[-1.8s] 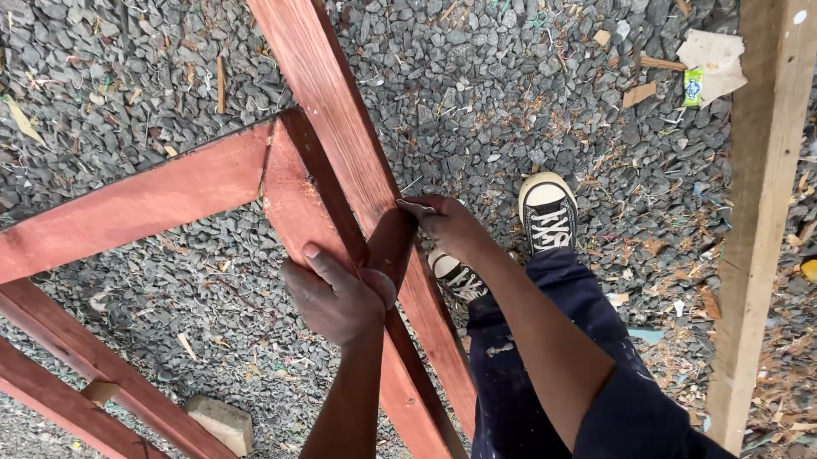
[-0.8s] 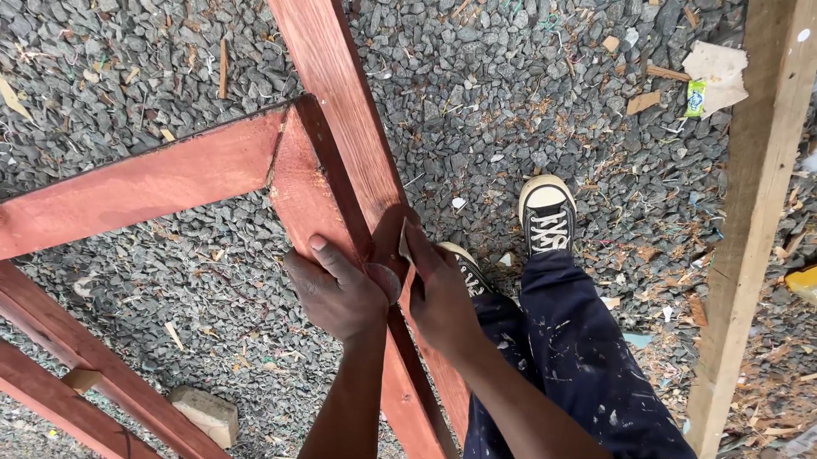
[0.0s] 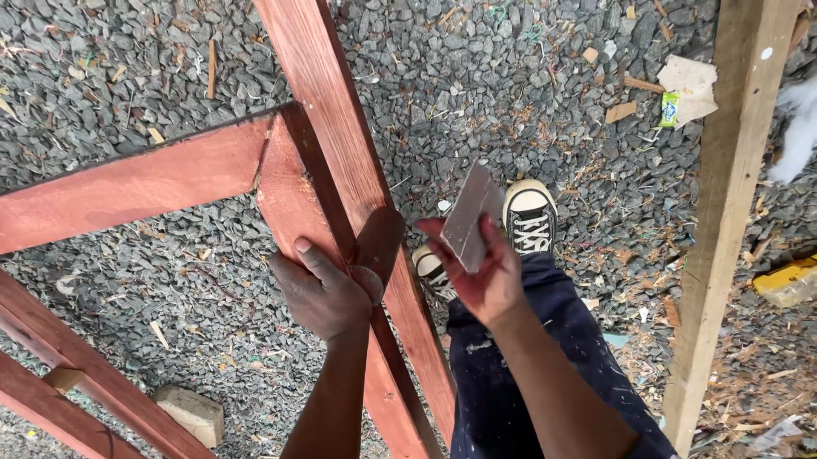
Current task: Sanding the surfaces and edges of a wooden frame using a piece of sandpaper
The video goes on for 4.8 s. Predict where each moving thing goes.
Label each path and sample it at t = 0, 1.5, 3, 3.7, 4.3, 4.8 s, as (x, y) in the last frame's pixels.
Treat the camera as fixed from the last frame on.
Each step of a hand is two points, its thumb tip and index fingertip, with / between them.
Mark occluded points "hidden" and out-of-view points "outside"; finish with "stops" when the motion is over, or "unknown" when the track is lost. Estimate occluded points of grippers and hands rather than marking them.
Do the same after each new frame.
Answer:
folded brown sandpaper: (472, 217) (416, 228) (408, 227) (418, 222) (427, 235) (329, 220)
left hand: (300, 248)/(287, 251) (299, 244)/(298, 253) (301, 244)/(299, 252) (342, 222)/(238, 212) (300, 102)/(293, 118) (297, 181)/(279, 98)
right hand: (487, 219)/(460, 207) (415, 226)/(396, 231) (417, 239)/(402, 198) (435, 247)/(429, 216) (429, 233)/(422, 210) (337, 239)/(323, 176)

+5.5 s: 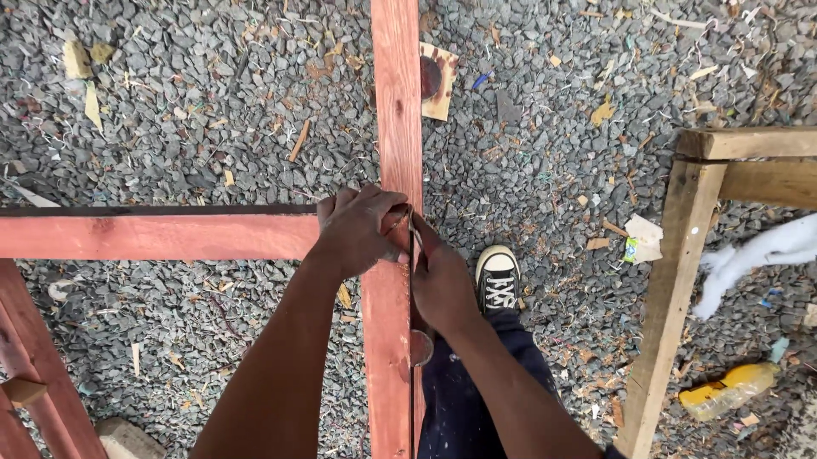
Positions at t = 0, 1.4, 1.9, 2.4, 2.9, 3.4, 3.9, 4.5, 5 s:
folded brown sandpaper: (415, 246) (430, 223) (415, 229) (429, 206) (421, 260) (422, 287) (414, 250) (413, 192) (456, 125)
left hand: (416, 264)/(404, 203) (410, 262)/(405, 198) (412, 262)/(404, 197) (415, 262)/(402, 191) (413, 261)/(405, 197) (415, 262)/(405, 200) (406, 264)/(406, 200) (409, 255)/(402, 206) (418, 228)/(407, 200)
right hand: (414, 259)/(406, 209) (440, 241)/(430, 208) (427, 243)/(415, 208) (415, 239)/(404, 212) (416, 268)/(408, 264) (415, 278)/(410, 290) (412, 280)/(408, 289) (411, 200)/(393, 221) (452, 138)/(441, 122)

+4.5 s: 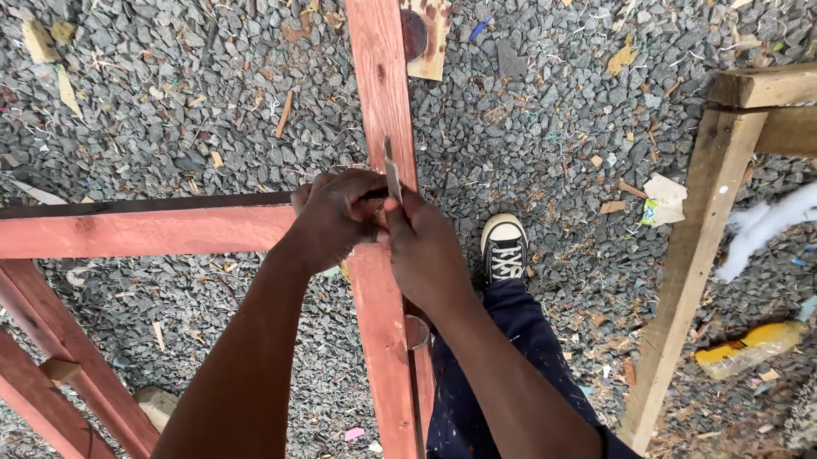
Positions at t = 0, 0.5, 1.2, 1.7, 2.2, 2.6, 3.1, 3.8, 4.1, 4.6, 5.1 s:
folded brown sandpaper: (392, 176) (437, 94) (496, 281) (481, 280) (480, 277) (492, 276) (501, 274) (511, 269) (509, 265) (504, 266) (511, 269)
left hand: (394, 242)/(386, 188) (401, 214)/(390, 182) (382, 305)/(421, 279) (400, 309)/(406, 288) (426, 358)/(429, 310) (428, 288)/(415, 267) (426, 274)/(415, 237) (429, 267)/(408, 254) (427, 265)/(413, 260) (443, 286)/(431, 265) (428, 276)/(407, 269)
right hand: (388, 186)/(373, 207) (432, 111)/(420, 91) (502, 297)/(498, 286) (486, 294)/(480, 283) (482, 290)/(476, 286) (494, 286)/(485, 278) (499, 287)/(494, 291) (512, 281)/(507, 281) (508, 280)/(504, 275) (505, 281)/(502, 276) (507, 279)/(506, 287)

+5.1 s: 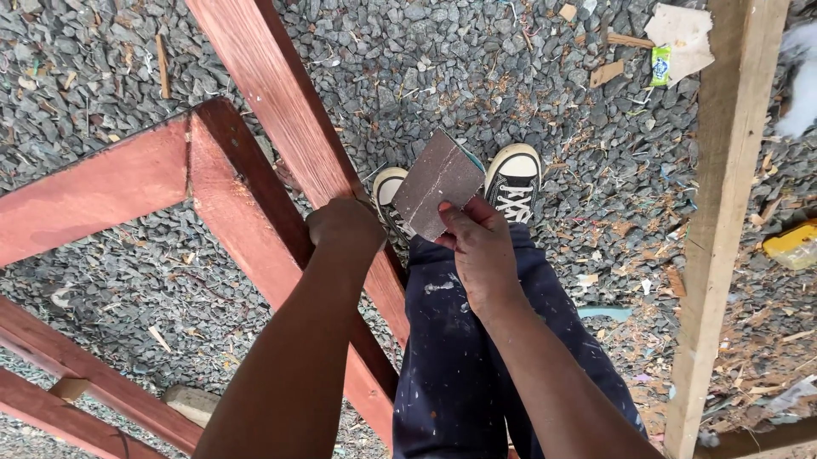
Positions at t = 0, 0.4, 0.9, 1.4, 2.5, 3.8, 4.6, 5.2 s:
folded brown sandpaper: (438, 186) (438, 184) (444, 193) (393, 251) (384, 269) (387, 251) (378, 286) (350, 245)
left hand: (373, 223)/(349, 219) (370, 243)/(362, 213) (355, 291)/(359, 233) (221, 228)/(199, 228) (254, 236)/(279, 261) (261, 241)/(283, 269) (256, 233)/(281, 256) (258, 236)/(283, 260)
right hand: (435, 200)/(437, 211) (440, 202)/(442, 211) (442, 207)/(446, 214) (406, 270)/(390, 256) (383, 245)/(384, 248) (378, 232)/(378, 234) (372, 265)/(371, 266) (378, 291)/(350, 232)

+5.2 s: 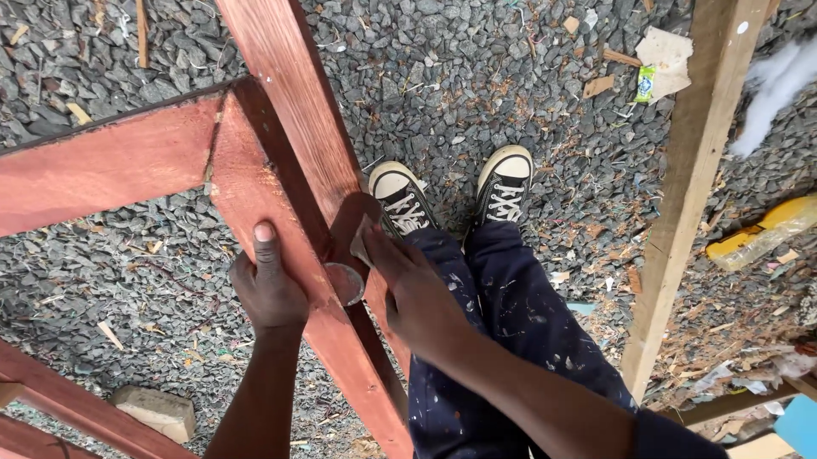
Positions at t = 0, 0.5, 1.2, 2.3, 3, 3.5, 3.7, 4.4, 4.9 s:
folded brown sandpaper: (363, 242) (371, 267) (376, 307) (380, 246) (365, 264) (362, 254) (365, 265) (366, 226) (370, 258)
right hand: (390, 290)/(364, 229) (390, 313)/(372, 264) (376, 328)/(369, 289) (392, 249)/(357, 243) (371, 257)/(327, 258) (378, 252)/(342, 253) (372, 258)/(337, 267) (381, 233)/(341, 225) (377, 284)/(336, 255)

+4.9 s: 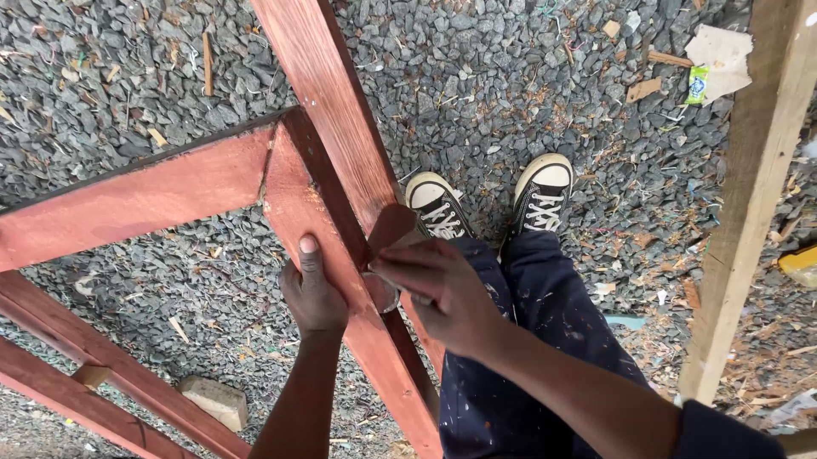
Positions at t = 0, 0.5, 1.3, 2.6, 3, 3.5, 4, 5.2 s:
folded brown sandpaper: (402, 268) (439, 226) (465, 211) (426, 301) (451, 249) (530, 300) (564, 367) (542, 421)
left hand: (307, 240)/(328, 266) (277, 231)/(334, 220) (417, 200)/(417, 201) (406, 202)/(395, 225) (403, 208)/(391, 222) (472, 299)/(458, 284) (480, 393)/(470, 374) (491, 417)/(482, 394)
right hand: (409, 292)/(371, 265) (454, 235)/(430, 206) (472, 204)/(458, 193) (436, 297)/(429, 267) (460, 255)/(451, 255) (534, 304)/(537, 279) (573, 372)/(568, 361) (546, 417)/(542, 411)

